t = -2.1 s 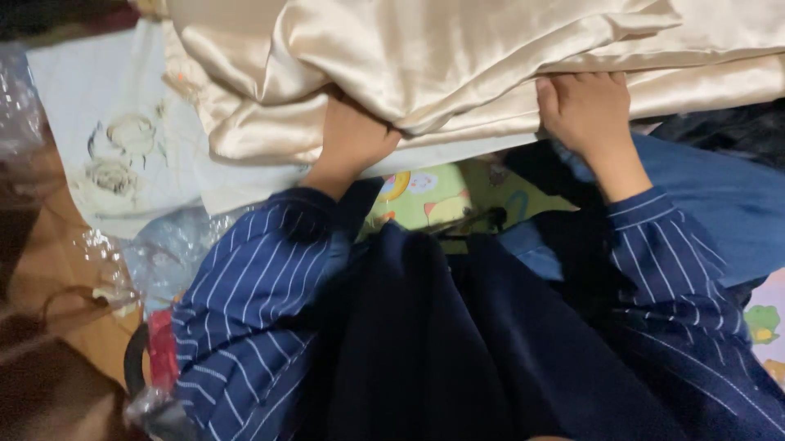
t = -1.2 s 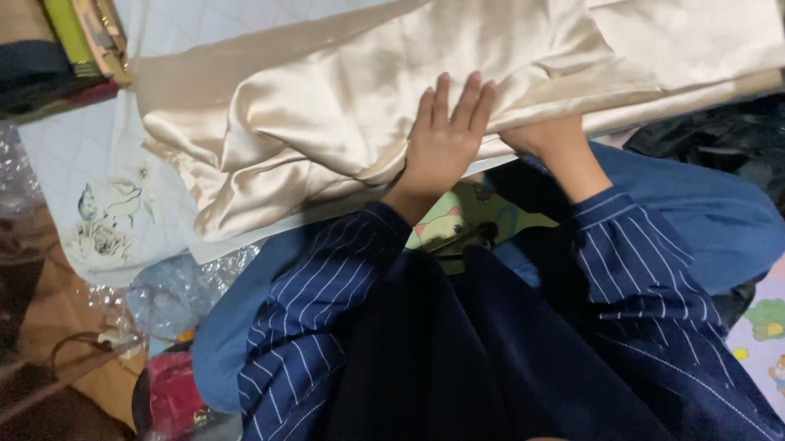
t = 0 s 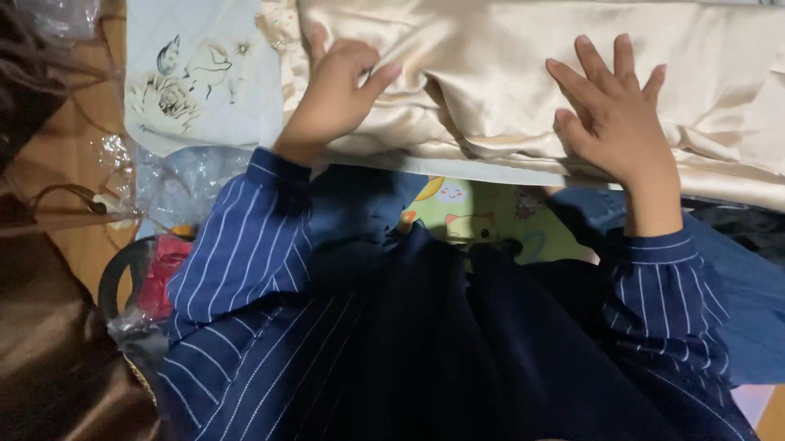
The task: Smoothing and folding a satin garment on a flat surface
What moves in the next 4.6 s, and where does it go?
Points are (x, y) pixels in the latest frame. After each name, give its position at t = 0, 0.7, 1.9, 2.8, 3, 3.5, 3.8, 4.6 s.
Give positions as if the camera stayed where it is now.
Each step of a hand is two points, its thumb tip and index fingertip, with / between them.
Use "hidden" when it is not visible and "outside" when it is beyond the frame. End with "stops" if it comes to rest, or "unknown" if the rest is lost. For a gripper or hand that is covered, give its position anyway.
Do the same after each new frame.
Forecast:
champagne satin garment: (534, 86) (520, 94) (502, 84) (539, 82) (529, 81) (514, 78) (512, 85) (527, 86)
left hand: (390, 63)/(374, 78) (297, 53)/(282, 68) (319, 59)/(315, 65) (318, 27)/(321, 11) (308, 26)/(312, 20) (292, 99)/(274, 114) (305, 94)/(258, 51) (395, 90)/(365, 77)
right hand: (555, 118)/(552, 69) (405, 116)/(417, 63) unknown

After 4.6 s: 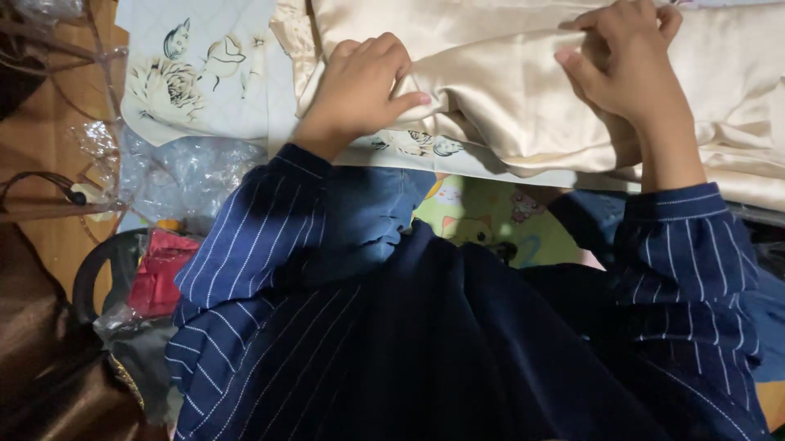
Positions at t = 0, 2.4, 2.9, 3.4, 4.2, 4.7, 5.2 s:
champagne satin garment: (558, 92) (603, 107) (607, 106) (611, 96) (601, 82) (608, 95) (572, 97)
right hand: (565, 48)/(577, 22) (508, 134)/(497, 63) (505, 139)/(492, 71) (502, 146)/(489, 83) (492, 125)/(492, 61) (500, 123)/(508, 54) (408, 145)/(391, 112)

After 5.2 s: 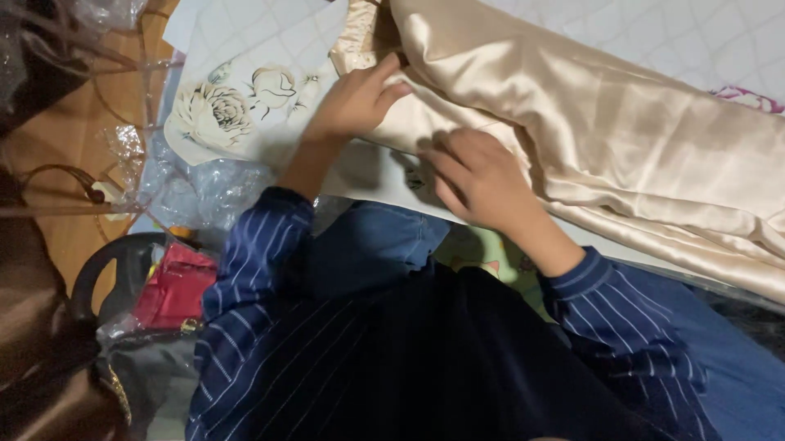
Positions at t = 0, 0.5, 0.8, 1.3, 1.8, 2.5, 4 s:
champagne satin garment: (601, 141) (584, 134) (579, 130) (579, 127) (579, 120) (589, 105) (609, 114)
left hand: (402, 90)/(402, 72) (379, 106)/(378, 75) (379, 85)/(370, 61) (385, 84)/(379, 46) (394, 72)/(367, 31) (450, 123)/(450, 83) (496, 120)/(505, 70)
right hand: (440, 169)/(428, 136) (420, 116)/(434, 108) (424, 148)/(441, 99) (439, 146)/(448, 99) (551, 174)/(561, 165) (556, 132)/(577, 124) (493, 173)/(500, 117)

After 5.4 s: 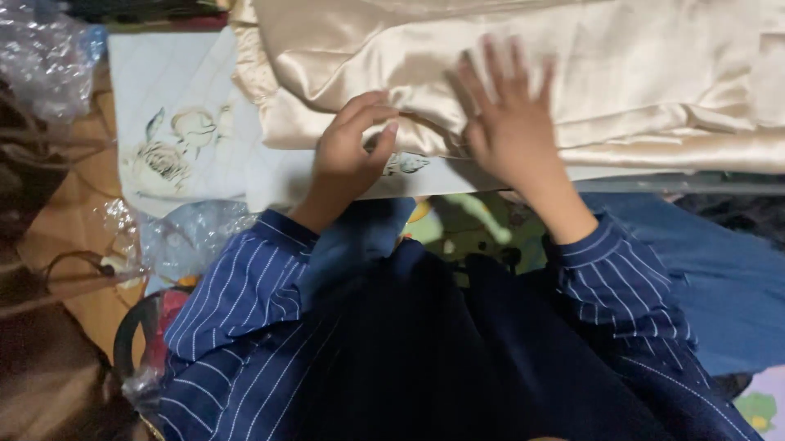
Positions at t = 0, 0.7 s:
champagne satin garment: (521, 80) (514, 100)
left hand: (394, 136)/(397, 115) (323, 126)/(292, 153)
right hand: (471, 122)/(467, 59) (397, 129)/(378, 95)

